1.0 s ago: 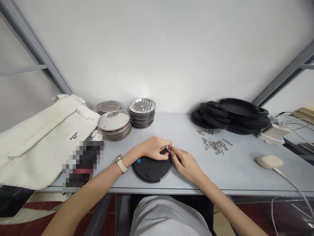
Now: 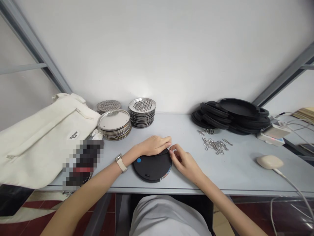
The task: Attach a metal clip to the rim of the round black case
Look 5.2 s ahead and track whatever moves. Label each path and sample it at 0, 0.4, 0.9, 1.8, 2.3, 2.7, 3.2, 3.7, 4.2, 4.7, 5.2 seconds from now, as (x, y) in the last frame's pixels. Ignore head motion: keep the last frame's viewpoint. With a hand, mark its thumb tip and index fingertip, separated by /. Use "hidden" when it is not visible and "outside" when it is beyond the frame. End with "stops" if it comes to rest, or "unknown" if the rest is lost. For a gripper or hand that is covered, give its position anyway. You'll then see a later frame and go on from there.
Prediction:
left hand: (170, 145)/(168, 148) (171, 147)/(167, 148) (166, 155)/(167, 150) stops
right hand: (172, 153)/(171, 154) (171, 151)/(169, 156) (171, 152)/(169, 157) (170, 153)/(172, 161) (171, 152)/(173, 160) (171, 152)/(172, 160) (171, 152)/(172, 159) (172, 150)/(175, 158) stops

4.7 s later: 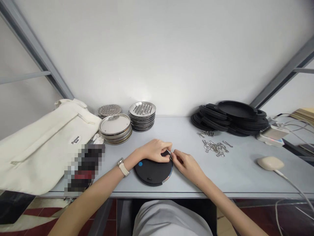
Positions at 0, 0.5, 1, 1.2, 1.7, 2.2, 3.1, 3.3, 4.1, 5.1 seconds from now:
left hand: (167, 157)/(167, 153) (167, 157)/(167, 153) (168, 158)/(168, 153) (168, 157)/(168, 153) (168, 158)/(168, 153) (168, 158)/(167, 154) (168, 158)/(167, 154) (168, 157)/(167, 154) (168, 157)/(168, 154) (170, 156)/(178, 152)

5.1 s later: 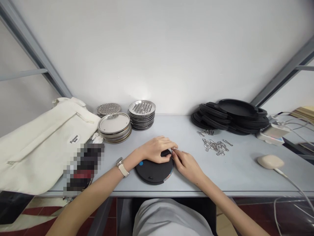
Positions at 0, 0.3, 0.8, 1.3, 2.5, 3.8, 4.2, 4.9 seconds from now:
round black case: (155, 167) (155, 167) (155, 167) (154, 167) (153, 158) stops
small metal clip: (171, 151) (171, 151) (170, 150) (170, 150) (166, 142) stops
left hand: (170, 155)/(178, 150) (169, 154)/(176, 152) (170, 154)/(176, 153) (169, 154)/(175, 153) (166, 144)/(169, 145) (158, 156)/(170, 139) (159, 156)/(169, 144) (159, 156)/(169, 144)
right hand: (174, 153)/(173, 159) (173, 154)/(173, 161) (173, 154)/(173, 162) (173, 153)/(174, 162) (169, 144)/(166, 149) (168, 144)/(172, 153) stops

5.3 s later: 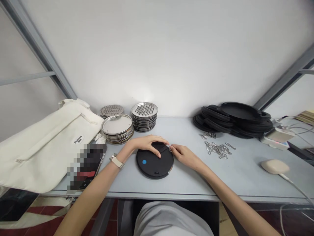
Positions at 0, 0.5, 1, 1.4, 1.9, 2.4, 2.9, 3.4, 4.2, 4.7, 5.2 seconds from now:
small metal clip: (169, 147) (169, 147) (169, 146) (169, 146) (168, 145) (169, 146) (168, 149) (167, 153) stops
left hand: (161, 157)/(171, 145) (162, 158)/(170, 148) (166, 146)/(171, 147) (168, 144)/(168, 145) (170, 143)/(170, 141) (166, 152)/(164, 149) (165, 155)/(162, 151) (163, 158)/(161, 153) (165, 159)/(162, 154) stops
right hand: (170, 147)/(174, 155) (171, 146)/(176, 154) (170, 147)/(176, 154) (173, 149)/(173, 152) (171, 147)/(172, 150) (172, 146)/(171, 146) (169, 151)/(166, 148) (170, 162)/(167, 152) (172, 164)/(171, 153) stops

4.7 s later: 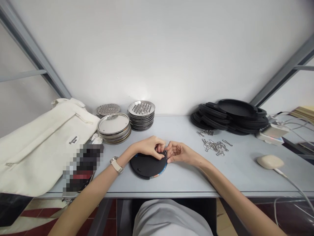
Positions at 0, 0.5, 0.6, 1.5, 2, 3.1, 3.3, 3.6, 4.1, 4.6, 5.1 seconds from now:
left hand: (162, 158)/(159, 153) (163, 158)/(159, 153) (163, 158)/(159, 153) (159, 156)/(155, 152) (161, 156)/(156, 152) (161, 157)/(156, 151) (160, 156)/(155, 151) (160, 156)/(157, 152) (159, 156)/(152, 151) (160, 154)/(154, 150) (163, 154)/(156, 150)
right hand: (170, 163)/(167, 152) (170, 162)/(166, 152) (169, 163)/(166, 152) (169, 162)/(167, 153) (169, 160)/(167, 152) (169, 160)/(167, 152) (169, 160)/(166, 152) (168, 160)/(165, 151) (169, 160)/(165, 151) (168, 154)/(165, 150) (168, 149)/(171, 152)

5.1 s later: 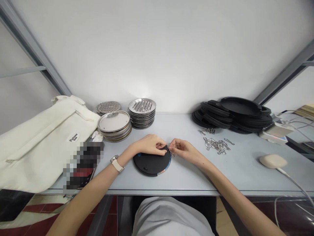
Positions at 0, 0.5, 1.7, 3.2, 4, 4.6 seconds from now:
left hand: (164, 152)/(156, 148) (165, 152)/(157, 148) (165, 151)/(157, 149) (162, 142)/(159, 142) stops
right hand: (169, 148)/(171, 150) (169, 145)/(176, 152) (168, 145)/(172, 152) (164, 137)/(169, 144) (165, 140)/(171, 144) (166, 140)/(170, 144)

